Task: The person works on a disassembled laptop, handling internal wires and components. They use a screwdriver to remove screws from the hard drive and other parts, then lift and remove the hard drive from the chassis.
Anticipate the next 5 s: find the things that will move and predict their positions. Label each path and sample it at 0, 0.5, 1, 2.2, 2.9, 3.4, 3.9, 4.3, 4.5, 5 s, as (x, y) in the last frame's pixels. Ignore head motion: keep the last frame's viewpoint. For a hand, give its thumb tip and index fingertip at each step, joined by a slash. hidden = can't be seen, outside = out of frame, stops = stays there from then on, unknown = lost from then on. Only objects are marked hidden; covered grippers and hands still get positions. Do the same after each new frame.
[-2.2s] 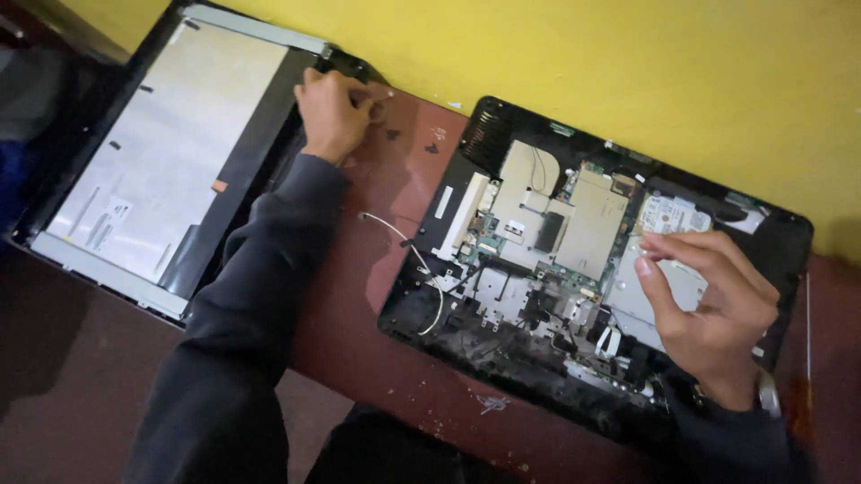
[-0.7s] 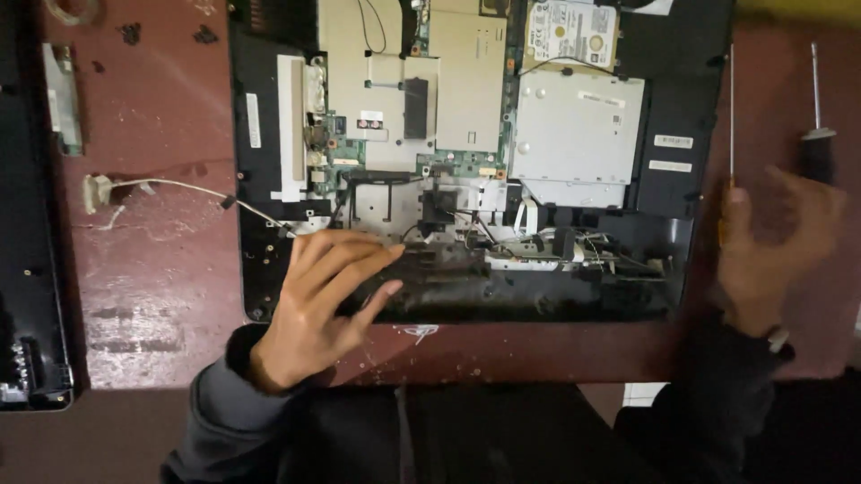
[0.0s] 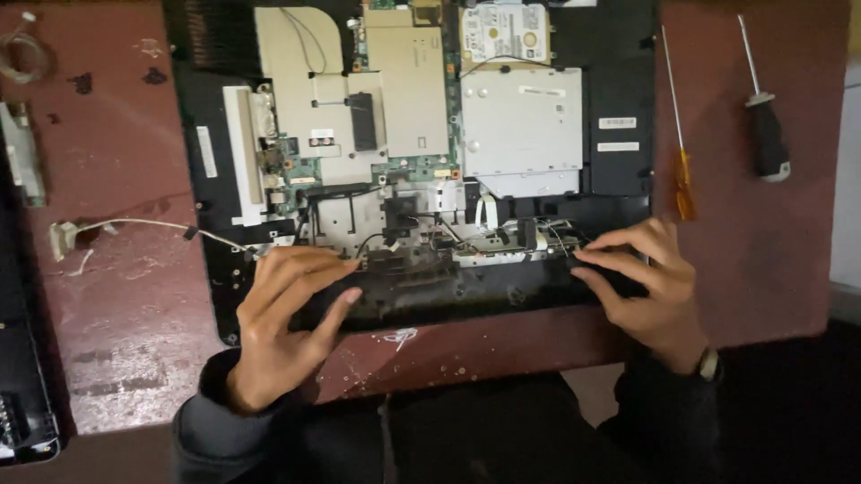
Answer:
white display cable with connector: (186, 231) (186, 231) (186, 231) (186, 231) (186, 231) (186, 231) (194, 232) (203, 229) (201, 230) (196, 235)
left hand: (359, 292)/(355, 274) (360, 286)/(354, 271) (357, 284)/(352, 269) (408, 329)/(378, 266) (405, 325)/(380, 265) (355, 297)/(346, 261) (280, 329)/(270, 311) (306, 307)/(287, 288) (294, 296)/(292, 293) (300, 290)/(299, 284)
right hand: (571, 265)/(578, 256) (572, 260)/(574, 258) (570, 257)/(574, 258) (566, 266)/(576, 255) (581, 265)/(587, 254) (559, 276)/(571, 268) (501, 296)/(506, 285) (361, 316)/(363, 310) (346, 317)/(352, 312) (355, 352)/(349, 318)

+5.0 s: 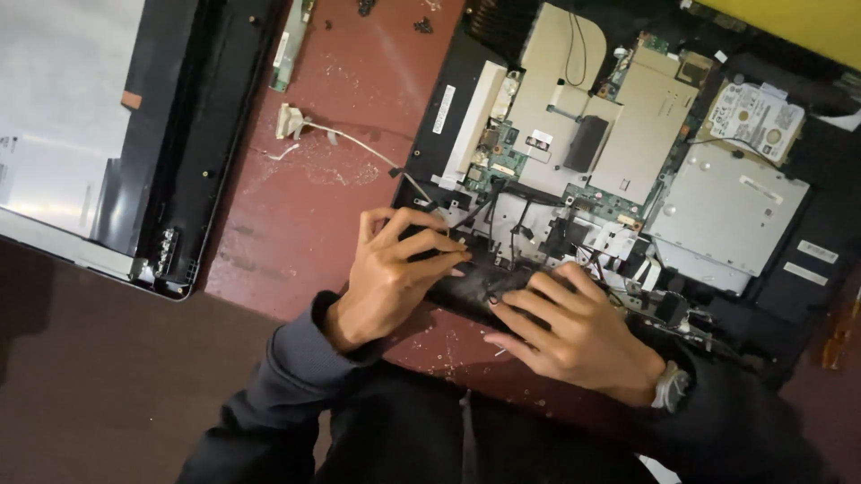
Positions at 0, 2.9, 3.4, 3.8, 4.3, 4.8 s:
white display cable with connector: (393, 169) (414, 167) (412, 168) (385, 163) stops
left hand: (466, 261)/(469, 256) (448, 240)/(449, 237) (444, 244)/(453, 239) (488, 215)/(468, 198) (488, 203)/(472, 193) (508, 229)/(488, 230)

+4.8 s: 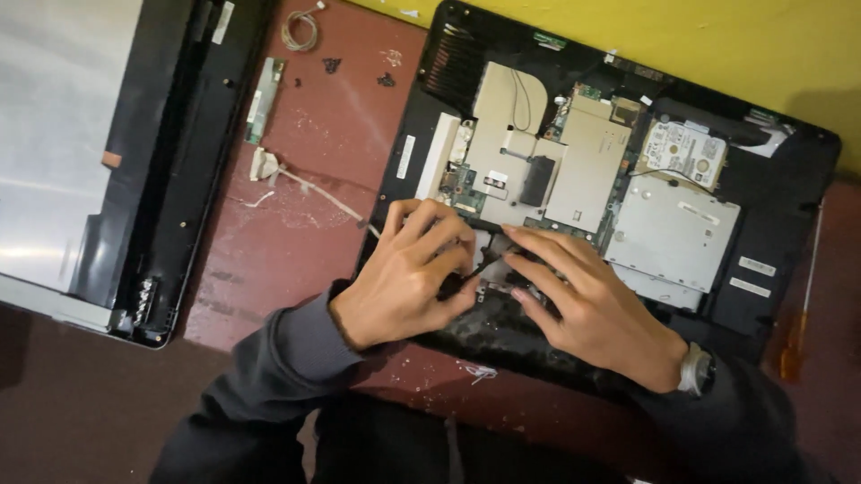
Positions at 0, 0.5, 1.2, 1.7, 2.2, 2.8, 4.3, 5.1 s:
orange-handled screwdriver: (805, 307) (805, 307) hidden hidden (829, 202) (805, 188) (798, 192) (763, 196)
left hand: (476, 266)/(458, 267) (473, 257)/(467, 238) (516, 383)/(510, 363) (513, 390)/(488, 383) (588, 241)/(609, 227) (619, 200)/(638, 196) (603, 193)/(622, 172) (594, 203)/(628, 210)
right hand: (510, 299)/(502, 254) (827, 309)/(839, 286) outside unknown

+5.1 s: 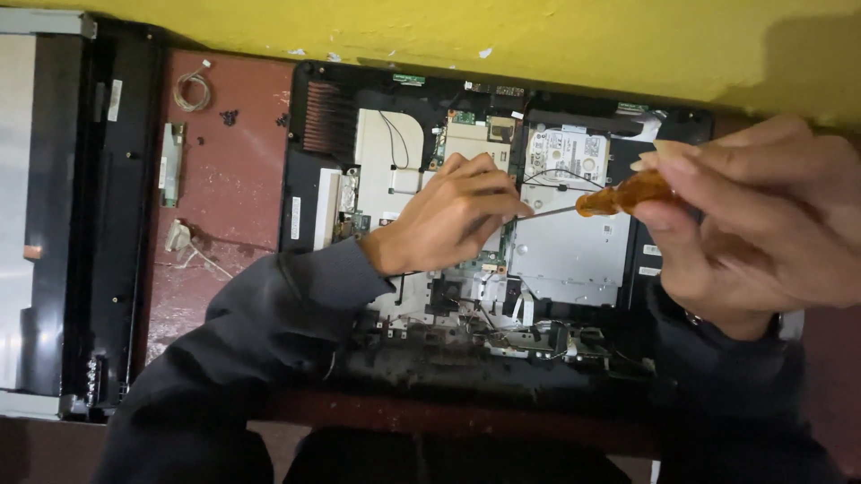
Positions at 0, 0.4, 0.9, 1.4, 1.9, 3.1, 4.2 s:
orange-handled screwdriver: (603, 203) (601, 209) (602, 195) (610, 200) (603, 199) (617, 201) (622, 195)
left hand: (494, 215)/(525, 218) (502, 218)/(525, 216) (510, 220)/(526, 217) (511, 220)/(526, 214) (513, 221)/(530, 209) (512, 221)/(529, 214) (520, 226)/(522, 217)
right hand: (635, 200)/(656, 180) (662, 209)/(654, 182) (638, 205)/(658, 162) (654, 199)/(637, 157) (616, 231)/(631, 173) (631, 211)/(660, 189) (646, 201)/(654, 166)

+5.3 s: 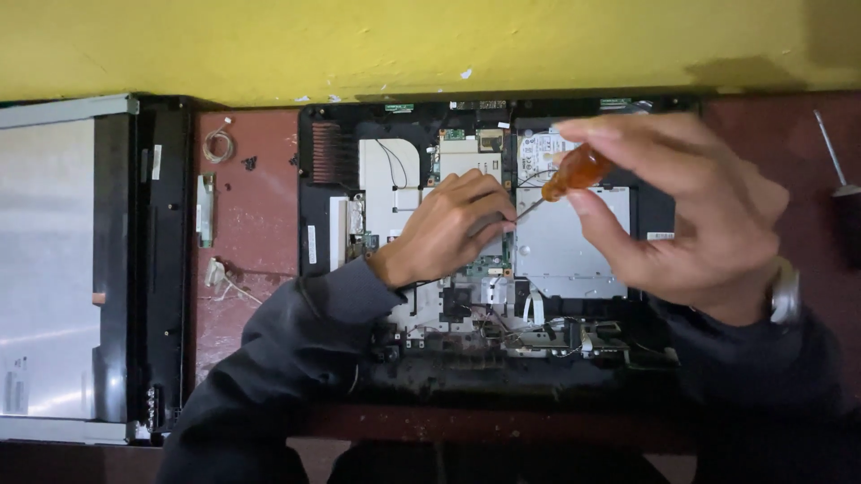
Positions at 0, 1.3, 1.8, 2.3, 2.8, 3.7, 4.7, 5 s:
orange-handled screwdriver: (562, 183) (758, 160) (825, 230) (718, 255) (748, 272) outside (261, 306) (238, 307)
silver optical drive: (568, 246) (568, 246) (568, 246) (578, 243) (621, 243) (853, 226) (177, 411) (79, 374)
left hand: (512, 230)/(510, 222) (511, 226)/(509, 222) (509, 238)/(500, 234) (526, 241)/(517, 225) (576, 243)/(564, 228) (462, 298)/(480, 285) (205, 425)/(205, 427) (67, 415)/(70, 418)
right hand: (566, 187)/(588, 138) (802, 143)/(802, 155) (769, 222)/(787, 195) (686, 257)/(691, 263) (721, 246)/(708, 221) outside (248, 336)/(215, 299) (233, 336)/(207, 311)

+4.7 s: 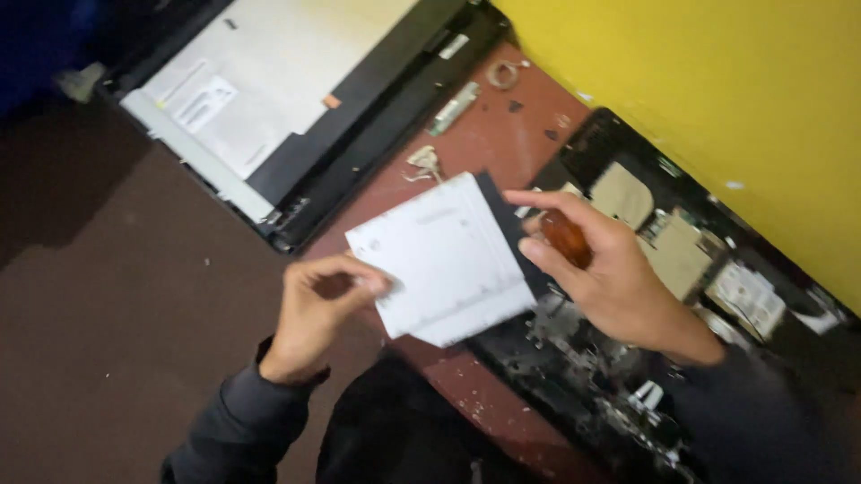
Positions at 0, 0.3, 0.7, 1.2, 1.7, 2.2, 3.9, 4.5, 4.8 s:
orange-handled screwdriver: (562, 235) (549, 222) (621, 235) (515, 198) (546, 213) (554, 227) hidden outside outside
silver optical drive: (441, 258) (295, 152) (327, 163) (378, 234) (372, 229) (386, 229) (403, 222) stops
white display cable with connector: (430, 167) (430, 167) (430, 167) (499, 197) (528, 205) (536, 216) (525, 205) stops
left hand: (387, 280)/(386, 281) (258, 175)/(256, 178) (292, 187)/(290, 190) (351, 256)/(341, 249) (373, 276)/(366, 273) (394, 276)/(388, 279) (586, 308)/(597, 268) (799, 323)/(825, 320) (793, 326)/(808, 327)
right hand: (530, 248)/(515, 199) (520, 238)/(503, 202) (555, 256)/(577, 233) (492, 209)/(507, 204) (521, 219)/(542, 220) (527, 228)/(548, 231) outside outside outside

